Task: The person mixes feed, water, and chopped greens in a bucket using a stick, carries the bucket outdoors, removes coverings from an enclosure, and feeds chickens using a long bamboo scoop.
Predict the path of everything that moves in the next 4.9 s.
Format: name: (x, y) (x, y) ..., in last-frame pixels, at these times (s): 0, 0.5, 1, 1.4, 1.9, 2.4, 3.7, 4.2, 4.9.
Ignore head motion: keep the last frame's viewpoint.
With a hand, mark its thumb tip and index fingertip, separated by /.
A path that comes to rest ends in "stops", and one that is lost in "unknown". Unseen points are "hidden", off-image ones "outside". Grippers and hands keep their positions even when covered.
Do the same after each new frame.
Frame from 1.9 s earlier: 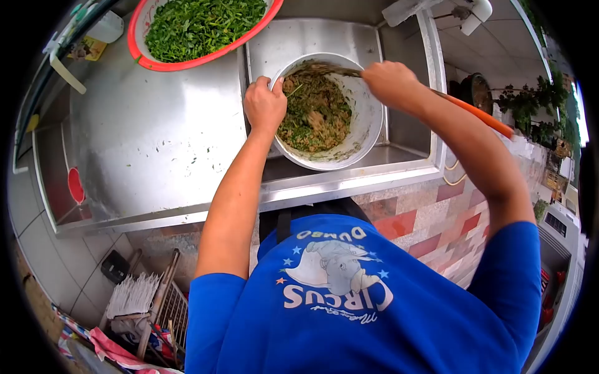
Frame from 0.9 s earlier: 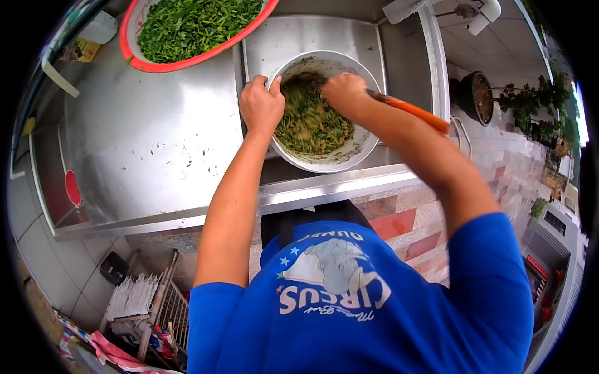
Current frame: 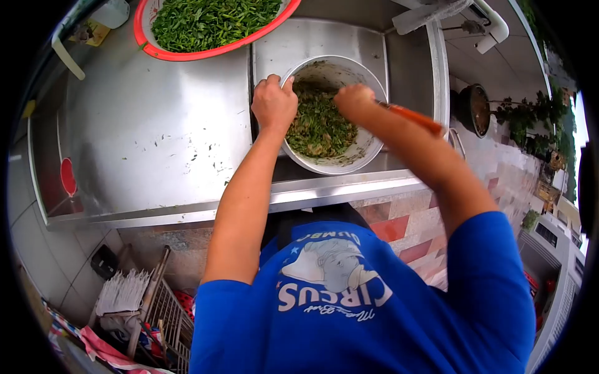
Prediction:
white feed bucket: (332, 115) (330, 115) (330, 113) (327, 117) (329, 118) (326, 114) (387, 256) (353, 300) (363, 287)
orange-handled metal stirrer: (376, 105) (414, 89) (400, 118) (399, 125) (414, 139) (428, 103) (422, 185) (282, 288) (282, 288)
left hand: (290, 79)/(279, 82) (290, 78)/(277, 80) (289, 77)/(279, 80) (291, 77)/(280, 80) (290, 128)/(260, 123) (308, 159)/(291, 145) (409, 289)/(385, 301) (371, 302)/(369, 303) (374, 286)/(375, 280)
right hand: (353, 109)/(351, 106) (372, 92)/(364, 86) (369, 119)/(366, 117) (387, 131)/(382, 126) (407, 142)/(408, 143) (402, 120)/(401, 116) (410, 214)/(400, 214) (354, 312)/(344, 313) (247, 301)/(244, 296)

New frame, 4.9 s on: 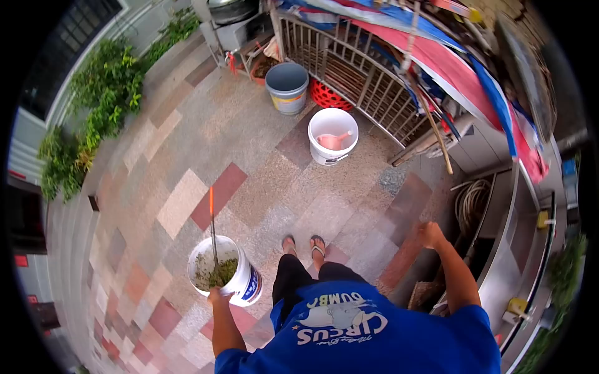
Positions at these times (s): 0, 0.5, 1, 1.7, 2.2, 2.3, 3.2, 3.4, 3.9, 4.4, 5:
white feed bucket: (224, 270) (239, 206) (257, 193) stops
round metal tray with wire cage: (524, 79) (524, 79) (524, 79) (524, 79) (524, 79) (524, 79) (525, 91) (518, 84) (517, 83) (511, 72) (497, 52)
left hand: (216, 284)/(216, 285) (237, 223)/(237, 224) (256, 208)/(255, 208) (274, 78)/(275, 78) (484, 20)/(478, 13) (500, 29)/(495, 24) (540, 67)/(532, 43) (531, 54)/(525, 35) (529, 53)/(519, 42) (518, 37)/(512, 30) (508, 20)/(501, 11)
right hand: (419, 231)/(419, 231) (411, 265)/(412, 267) (391, 272)/(390, 276) (405, 266)/(405, 267) (476, 258)/(474, 259) (484, 254)/(483, 254) (505, 226)/(502, 228) (513, 217)/(509, 218) (521, 230)/(516, 231) (518, 226)/(514, 229) (501, 220)/(498, 224)

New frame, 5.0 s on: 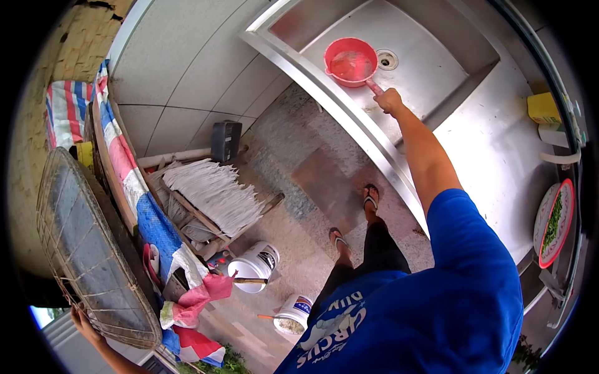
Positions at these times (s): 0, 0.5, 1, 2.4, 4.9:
round metal tray with wire cage: (95, 251) (100, 244) (105, 241) (102, 286) hidden
red plastic water scoop: (351, 63) (367, 65) (511, 185) (503, 202) (503, 202)
left hand: (76, 307)/(72, 301) (77, 303)/(71, 295) (79, 296)/(66, 287) (75, 320)/(66, 318) unknown
right hand: (372, 96)/(380, 101) (391, 84)/(404, 107) (514, 220)/(503, 234) (120, 263)/(136, 265) unknown

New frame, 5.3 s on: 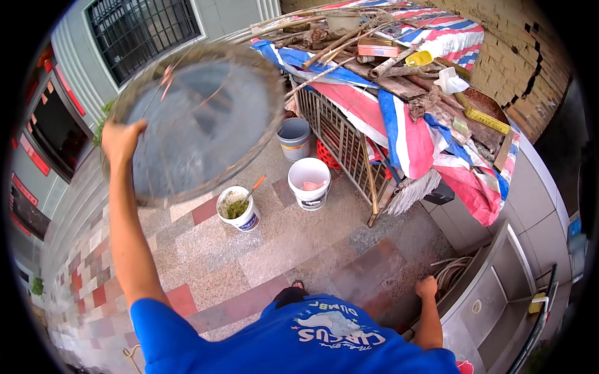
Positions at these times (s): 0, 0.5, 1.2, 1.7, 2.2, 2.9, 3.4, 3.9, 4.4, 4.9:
round metal tray with wire cage: (195, 123) (165, 180) (317, 45) (454, 69) (460, 89) (438, 82) hidden hidden hidden hidden
left hand: (141, 124)/(122, 119) (128, 185)/(114, 184) (266, 19)/(258, 25) (448, 32)/(435, 21) (457, 59)/(440, 45) (206, 188)/(207, 192) (192, 325)/(194, 327) (149, 246)/(150, 245) (154, 236)/(154, 239) (144, 163)/(145, 165)
right hand: (419, 279)/(425, 280) (390, 268)/(398, 267) (389, 285)/(388, 287) (386, 289)/(389, 290) (378, 284)/(379, 285) (335, 207)/(338, 211) (233, 177)/(235, 182) (207, 162)/(209, 164) (187, 132)/(188, 134) (188, 109)/(192, 110)

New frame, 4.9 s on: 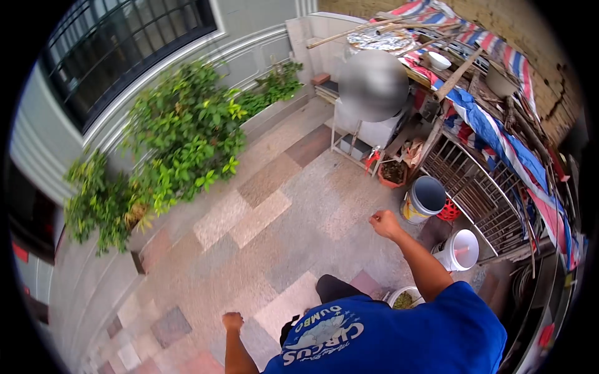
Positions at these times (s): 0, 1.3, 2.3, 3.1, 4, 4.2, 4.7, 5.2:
thin bamboo stick: (360, 31) (328, 9) (421, 41) hidden hidden hidden hidden hidden
long thick bamboo pole: (412, 25) (412, 25) (412, 25) (409, 28) (438, 32) (430, 25) (409, 18) (409, 20)
left hand: (241, 314)/(241, 315) (293, 74)/(294, 76) (333, 52)/(333, 53) (320, 34)/(321, 37) (359, 10)/(359, 11) (369, 9)/(370, 11) (393, 8)/(390, 10) (373, 0)/(375, 3)
right hand: (370, 220)/(373, 220) (314, 48)/(318, 45) (405, 53)/(412, 49) (389, 19)/(393, 18) (420, 30)/(423, 30) (407, 22)/(410, 23) (362, 16)/(364, 17) (355, 15)/(357, 13)

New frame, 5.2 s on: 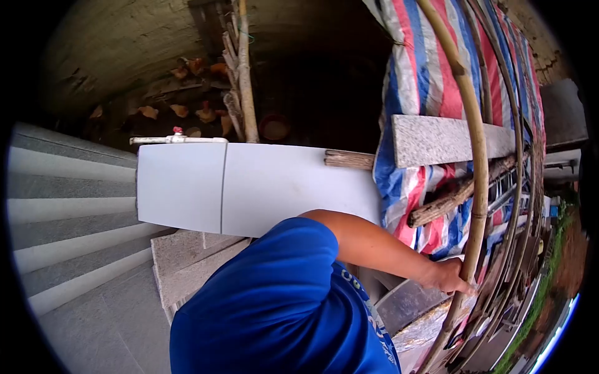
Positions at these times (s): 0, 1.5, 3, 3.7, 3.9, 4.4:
long thick bamboo pole: (478, 150) (275, 71) (176, 97) (172, 94) (173, 90) (177, 93)
left hand: (471, 292)/(467, 287) (208, 80)/(212, 85) (184, 117)/(177, 110) (184, 117)/(178, 111) (184, 115)/(178, 110) (197, 97)/(207, 98)

